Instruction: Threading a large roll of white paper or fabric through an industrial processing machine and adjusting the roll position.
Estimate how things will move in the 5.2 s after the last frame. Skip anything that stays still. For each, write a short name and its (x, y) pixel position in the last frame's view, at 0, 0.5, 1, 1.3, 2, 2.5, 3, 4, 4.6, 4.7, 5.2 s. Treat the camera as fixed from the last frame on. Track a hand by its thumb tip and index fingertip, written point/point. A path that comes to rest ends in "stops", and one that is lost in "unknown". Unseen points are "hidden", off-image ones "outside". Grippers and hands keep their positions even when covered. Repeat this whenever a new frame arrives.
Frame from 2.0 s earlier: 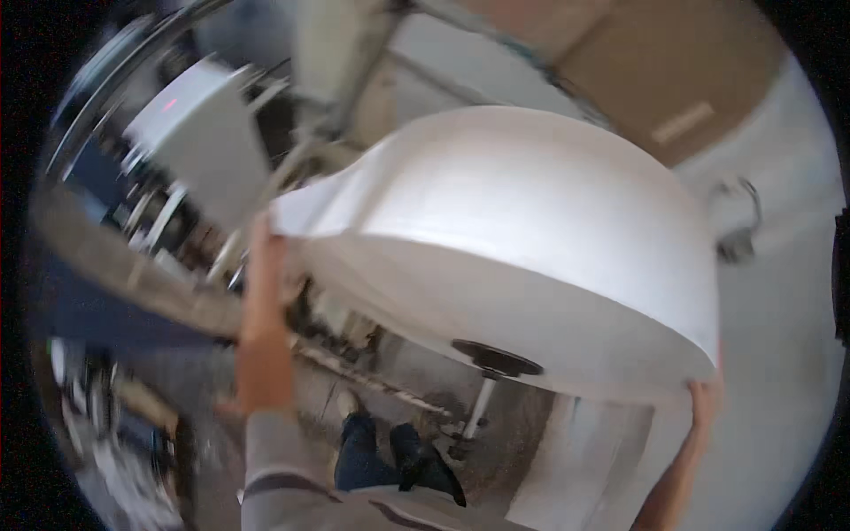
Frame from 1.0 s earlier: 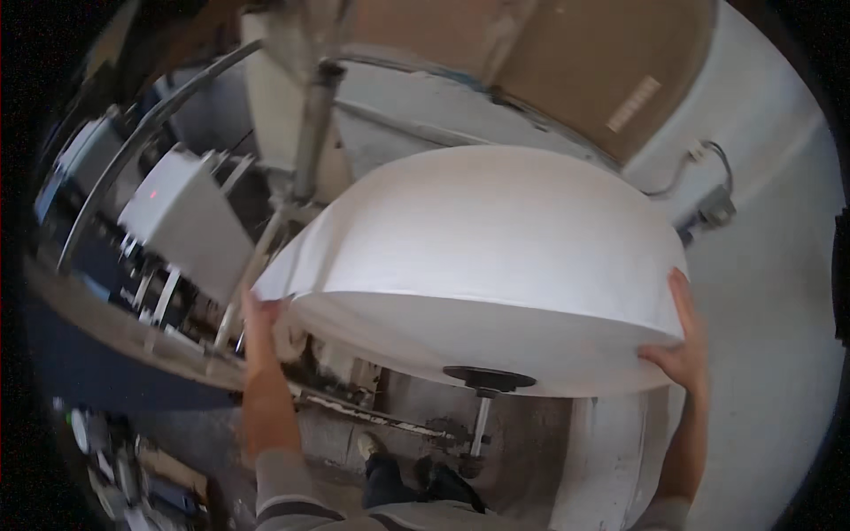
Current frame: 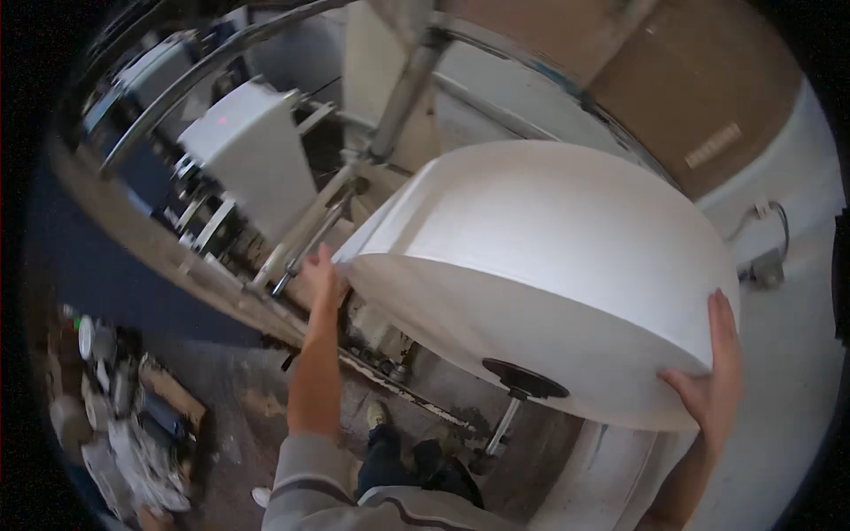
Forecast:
large white fabric roll: (538, 285) (671, 326) (659, 335) (682, 362) (708, 380) (674, 355) (713, 406) (653, 380) (538, 320) (538, 320) (549, 323)
left hand: (322, 247)/(320, 250) (597, 309)/(611, 260) (545, 278)/(545, 220) (671, 370)/(718, 326) (720, 390)/(755, 348) (680, 211)/(662, 170) (697, 352)/(709, 290) (398, 344)/(399, 317) (278, 354)/(288, 352) (278, 335)/(287, 338) (288, 350)/(300, 358)
right hand: (671, 378)/(718, 298) (624, 351)/(665, 285) (742, 384)/(744, 362) (730, 372)/(739, 350) (757, 370)/(761, 347) (738, 379)/(740, 351) (717, 438)/(739, 413) (699, 386)/(737, 385) (701, 358)/(738, 361) stops

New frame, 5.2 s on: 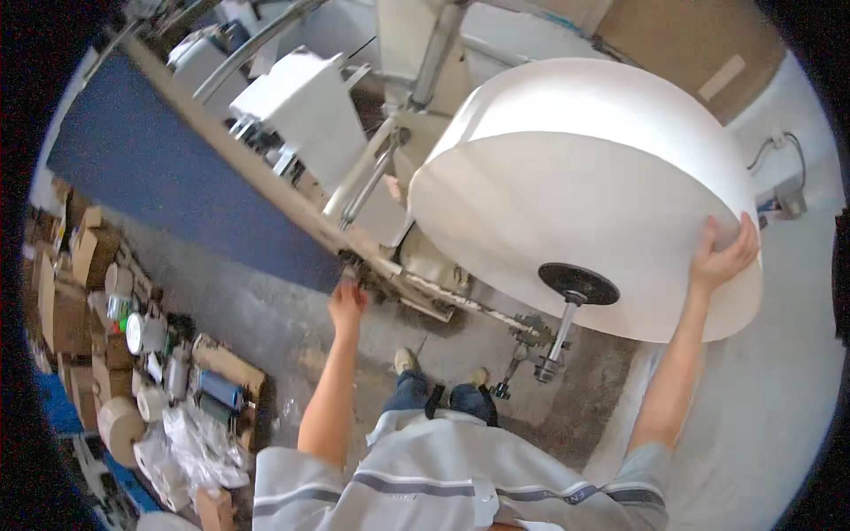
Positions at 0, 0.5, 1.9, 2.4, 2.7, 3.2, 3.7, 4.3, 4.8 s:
large white fabric roll: (584, 199) (601, 199) (648, 220) (644, 224) (628, 203) (630, 204) (632, 204) (606, 201) (611, 214)
left hand: (348, 277)/(359, 286) (400, 366)/(396, 376) (401, 353)/(396, 356) (400, 366)/(397, 369) (402, 366)/(401, 374) (405, 368)/(403, 379) (406, 371)/(402, 377) (390, 373)/(386, 375) (347, 369)/(346, 374)

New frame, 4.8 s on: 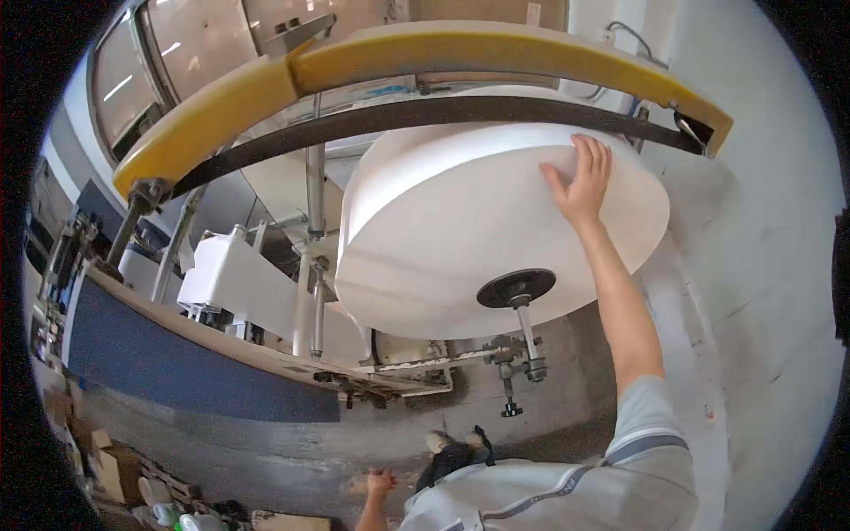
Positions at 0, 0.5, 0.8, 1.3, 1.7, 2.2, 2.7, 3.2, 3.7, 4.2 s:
large white fabric roll: (498, 223) (481, 233) (489, 241) stops
long white fabric sheet: (239, 279) (239, 279) (239, 279) (239, 279) (239, 279) (239, 279) (227, 286) (170, 287) (152, 283) (173, 282)
left hand: (388, 467)/(390, 472) (369, 481)/(375, 484) (343, 502)/(349, 505) (261, 479)/(267, 478) (201, 406)/(212, 411) (246, 333)/(269, 345) (227, 314)/(231, 313) (181, 287)/(186, 289) (167, 300)/(167, 294) (162, 272)/(166, 272)
right hand: (550, 166)/(579, 140) (556, 171)/(587, 144) (516, 333)/(524, 322) (356, 453)/(358, 456) (322, 450)/(320, 452) (331, 514)/(333, 516) (280, 486)/(279, 486) (244, 437)/(245, 436) (154, 311)/(161, 286) (178, 280)/(179, 269)

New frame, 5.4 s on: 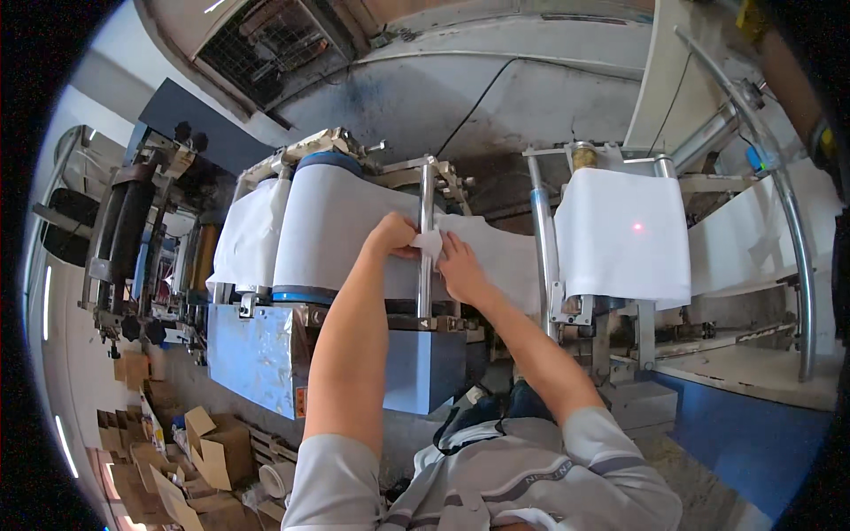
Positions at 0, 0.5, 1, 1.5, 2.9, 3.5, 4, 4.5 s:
long white fabric sheet: (491, 259) (449, 239) (428, 241) (448, 226) (448, 224) (478, 244) (533, 291) (507, 280)
left hand: (421, 238)/(423, 237) (382, 190)/(381, 198) (365, 163)/(365, 174) (342, 173)/(343, 173) (412, 277)/(405, 255) (371, 170)/(369, 184) (409, 187)/(405, 195) (413, 197)/(413, 205)
right hand: (447, 272)/(441, 256) (460, 254)/(461, 237) (370, 242)/(400, 198) (374, 130)/(383, 121) (373, 102)/(391, 115) (599, 307)/(605, 290) (671, 289)/(667, 277) (682, 204)/(668, 193)

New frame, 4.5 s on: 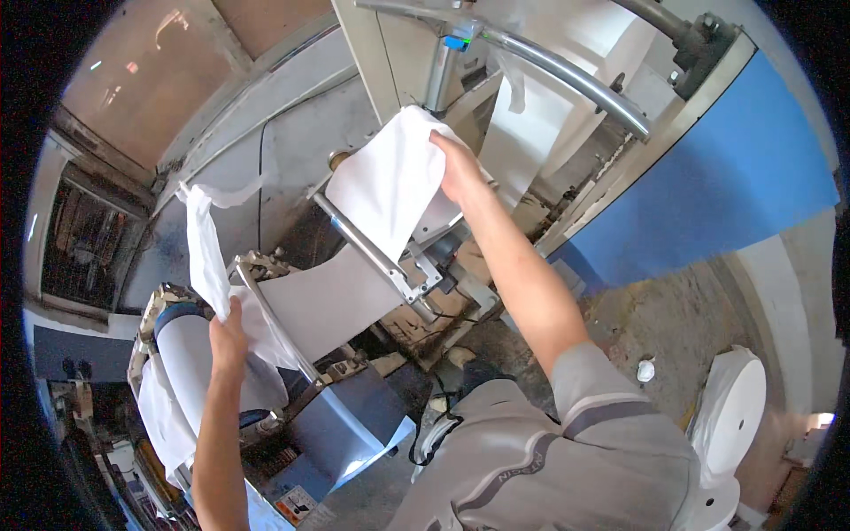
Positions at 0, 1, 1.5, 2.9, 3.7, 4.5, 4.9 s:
long white fabric sheet: (319, 303) (271, 319) (228, 336) (92, 368) (99, 371) (141, 381) (141, 366)
left hand: (239, 297)/(248, 304) (97, 373)/(112, 359) unknown
right hand: (436, 131)/(423, 134) (444, 179)/(442, 177) (445, 185)/(447, 181) unknown

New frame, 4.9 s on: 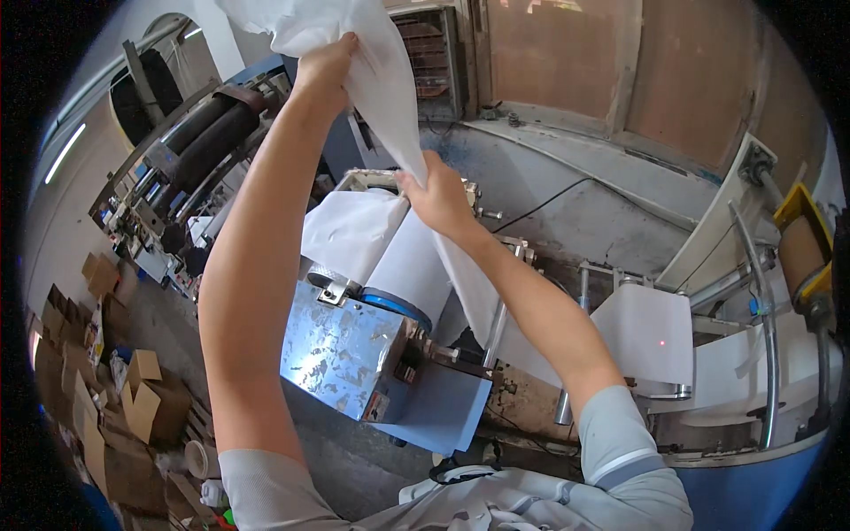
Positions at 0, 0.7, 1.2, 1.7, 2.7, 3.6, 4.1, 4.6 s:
long white fabric sheet: (432, 199) (461, 256) (468, 261) (498, 249) (482, 258) (467, 249) (465, 249) (463, 238)
ragged white fabric scrap: hidden (344, 53) (389, 63) (321, 93) hidden hidden hidden hidden
left hand: (358, 34)/(359, 40) (374, 97)/(393, 114) (407, 112)/(418, 140) (408, 137)/(418, 169) (476, 233)/(443, 217) (454, 209)/(440, 207) (453, 204)/(440, 202) (446, 194)/(430, 200)
right hand: (406, 175)/(418, 163) (407, 169)/(414, 175) (412, 169)/(421, 165) (449, 153)/(456, 159) (420, 151)/(433, 172) (469, 180)/(469, 179) (460, 179)/(462, 182) (468, 150)/(468, 155)

